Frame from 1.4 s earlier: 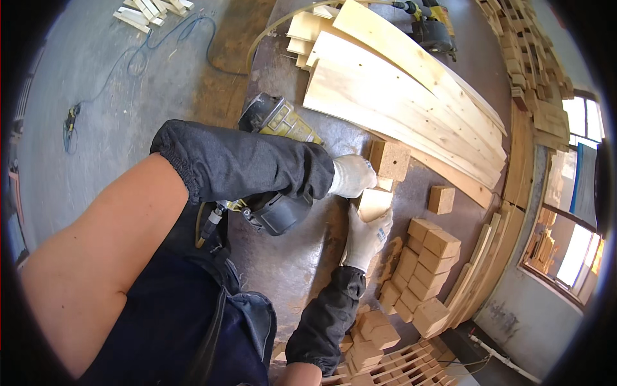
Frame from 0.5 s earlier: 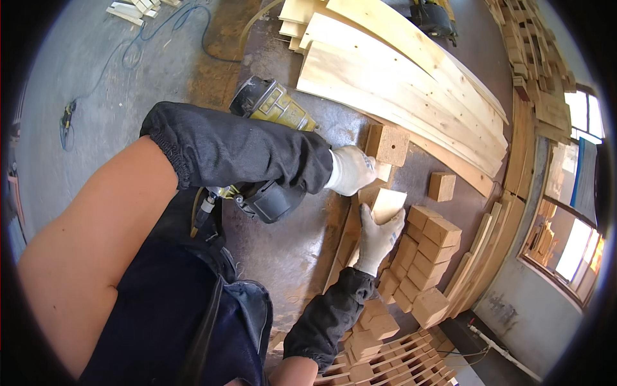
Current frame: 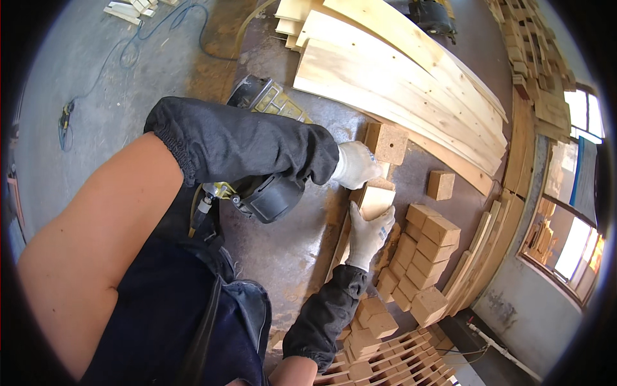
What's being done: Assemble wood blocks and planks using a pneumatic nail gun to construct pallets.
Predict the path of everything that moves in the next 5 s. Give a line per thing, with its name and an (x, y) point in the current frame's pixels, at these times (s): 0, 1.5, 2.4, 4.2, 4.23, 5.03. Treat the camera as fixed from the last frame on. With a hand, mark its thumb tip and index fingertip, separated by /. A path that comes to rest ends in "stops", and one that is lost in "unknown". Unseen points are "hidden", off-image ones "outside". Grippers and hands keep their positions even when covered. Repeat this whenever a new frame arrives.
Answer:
yellow pneumatic coil nail gun: (267, 111) (267, 111) (267, 111) (267, 111) (267, 111) (267, 148)
long pale wooden plank: (373, 207) (377, 202) (375, 200) (370, 225) (370, 225) (364, 224)
left hand: (359, 182)/(368, 173) (360, 184)/(358, 180) (369, 186)/(365, 179) (370, 185)/(371, 175) (368, 186)/(371, 175) (249, 133)/(262, 140)
right hand: (353, 205)/(393, 208) (356, 199)/(393, 204) (354, 198)/(392, 202) (349, 236)/(383, 236) (349, 235)/(383, 236) (350, 223)/(383, 228)

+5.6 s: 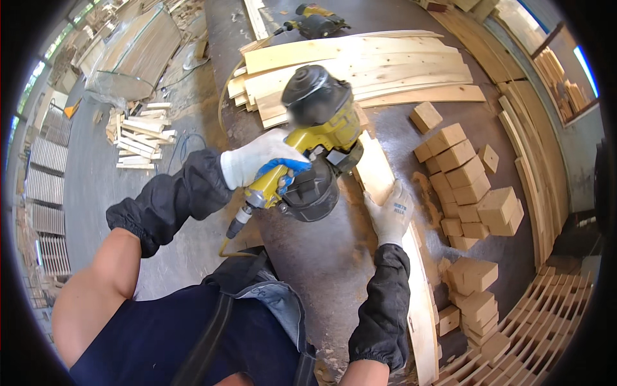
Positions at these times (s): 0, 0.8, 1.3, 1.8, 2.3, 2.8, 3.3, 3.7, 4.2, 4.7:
yellow pneumatic coil nail gun: (313, 145) (330, 146) (283, 176) (283, 178) (278, 185) (285, 216) (307, 220) (311, 215) (394, 237) (376, 236)
long pale wooden plank: (405, 241) (407, 243) (400, 212) (391, 189) (392, 205) (405, 226) (401, 224) (399, 233) (405, 246) (405, 246)
left hand: (304, 163)/(305, 160) (324, 166)/(320, 163) (265, 181)/(276, 182) (272, 187)/(276, 190) (267, 186)/(275, 188) (275, 219)/(282, 219) (295, 222)/(301, 223) (297, 231)/(305, 226) (384, 248)/(382, 242) (362, 255)/(359, 249)
right hand: (368, 195)/(399, 181) (363, 195)/(395, 181) (367, 184)/(397, 169) (370, 182)/(400, 167) (401, 205)/(427, 190) (393, 245)/(427, 227) (391, 246)/(425, 228) (414, 261)/(441, 254) (418, 264)/(428, 262) (419, 266)/(433, 261)

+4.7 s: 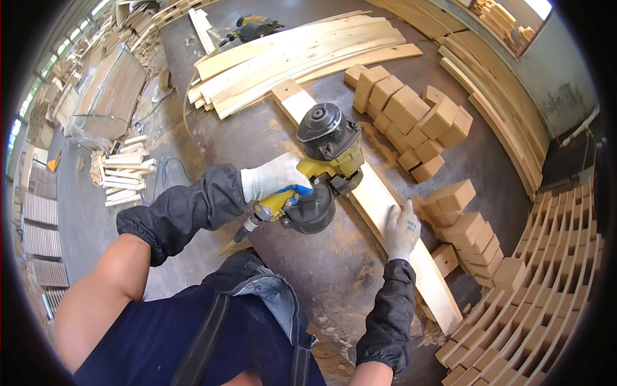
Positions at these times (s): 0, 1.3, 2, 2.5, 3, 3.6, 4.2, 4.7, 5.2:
yellow pneumatic coil nail gun: (318, 169) (263, 198) (289, 249) (306, 251) (364, 267) (401, 263) (297, 221) (268, 199) (269, 199)
long pale wooden plank: (371, 195) (361, 181) (375, 192) (379, 205) (394, 227) (390, 232) (380, 205) (364, 182) (363, 171)
left hand: (309, 189)/(309, 187) (244, 203)/(253, 203) (272, 256)/(279, 253) (288, 256)/(293, 256) (344, 280)/(342, 274) (386, 273)/(387, 263) (280, 232)/(289, 224) (260, 204)/(263, 205) (264, 201)/(268, 205)
right hand: (391, 210)/(405, 203) (376, 226)/(398, 198) (402, 263)/(428, 237) (397, 259)/(426, 233) (435, 280)/(433, 287) (446, 281)/(432, 284) (454, 290)/(442, 288) (416, 255)/(430, 246) (393, 245)/(420, 217)

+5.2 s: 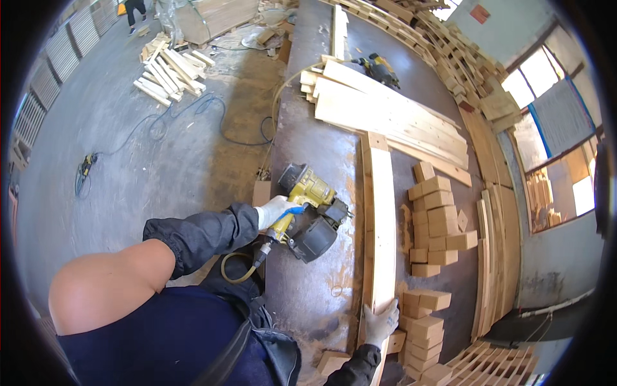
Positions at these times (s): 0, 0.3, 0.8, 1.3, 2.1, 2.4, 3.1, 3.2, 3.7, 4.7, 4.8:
yellow pneumatic coil nail gun: (308, 209) (309, 211) (307, 211) (308, 213) (312, 210) (315, 208) (327, 197) stops
long pale wooden plank: (383, 241) (389, 247) (398, 221) (387, 226) (382, 220) (377, 237) (361, 266) (363, 265) (360, 261) stops
square pressed-wood block: (333, 364) (333, 364) (333, 364) (333, 364) (333, 364) (333, 364) (333, 364) (334, 361) (349, 369) hidden hidden
left hand: (303, 208)/(300, 212) (303, 210)/(301, 213) (302, 210)/(300, 214) (301, 212)/(299, 216) (311, 206)/(305, 211) (316, 202)/(305, 208) (355, 344)/(380, 345) (353, 347)/(377, 349) (354, 347)/(376, 351) (346, 351)/(370, 353) (346, 350)/(370, 352)
right hand: (365, 309)/(397, 301) (375, 316)/(407, 306) (379, 271)/(413, 265) (369, 274)/(400, 264) (367, 269)/(396, 259) (364, 291)/(393, 283) (315, 362)/(339, 378) (316, 357)/(343, 372) (340, 364)/(363, 378) (338, 360)/(348, 368) (339, 361)/(348, 369)

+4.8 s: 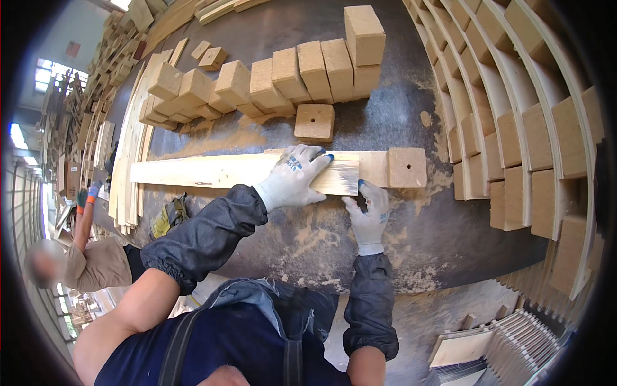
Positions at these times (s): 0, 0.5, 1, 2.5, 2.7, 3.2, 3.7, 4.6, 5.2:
yellow pneumatic coil nail gun: (169, 214) (169, 214) (169, 214) (169, 214) (169, 214) (198, 225) (195, 226) (228, 231) (229, 221)
long pale wooden plank: (241, 170) (236, 173) (235, 173) (238, 148) (220, 146) stops
left hand: (321, 194)/(326, 158) (314, 198)/(321, 159) (312, 196)/(318, 159) (339, 192)/(339, 157) (234, 202)/(231, 191) (186, 237)/(193, 238) (188, 233)/(195, 233) (228, 235)/(232, 241) (227, 222)/(235, 226)
right hand: (346, 199)/(360, 186) (347, 200)/(356, 191) (346, 200)/(356, 194) (355, 208)/(365, 190) (361, 202)/(374, 187) (383, 211)/(385, 169) (364, 180)/(366, 142) (367, 144)/(369, 120) (332, 150)/(336, 131)

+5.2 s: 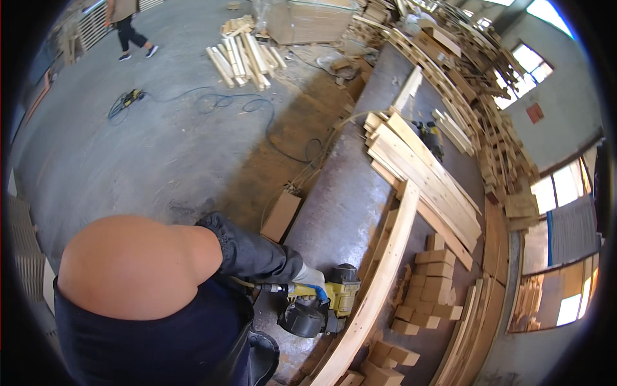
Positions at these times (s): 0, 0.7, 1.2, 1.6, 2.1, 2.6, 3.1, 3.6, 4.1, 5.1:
yellow pneumatic coil nail gun: (323, 299) (338, 294) (338, 294) (338, 294) (338, 294) (338, 294) (338, 294) (316, 272) (311, 306) (336, 378)
long pale wooden plank: (378, 285) (377, 283) (364, 289) (352, 321) (353, 336) (355, 346) stops
left hand: (324, 301)/(316, 300) (314, 378)/(327, 376) (293, 385)/(310, 385) (300, 381)/outside (304, 376)/(325, 385) (304, 378)/outside (330, 341)/(350, 344) (327, 269)/(320, 271) (303, 314)/(305, 311) outside/(332, 385)
right hand: (329, 379)/(338, 381) outside outside (293, 383)/outside (296, 381)/outside outside outside outside outside/(297, 385) (304, 384)/(299, 383)

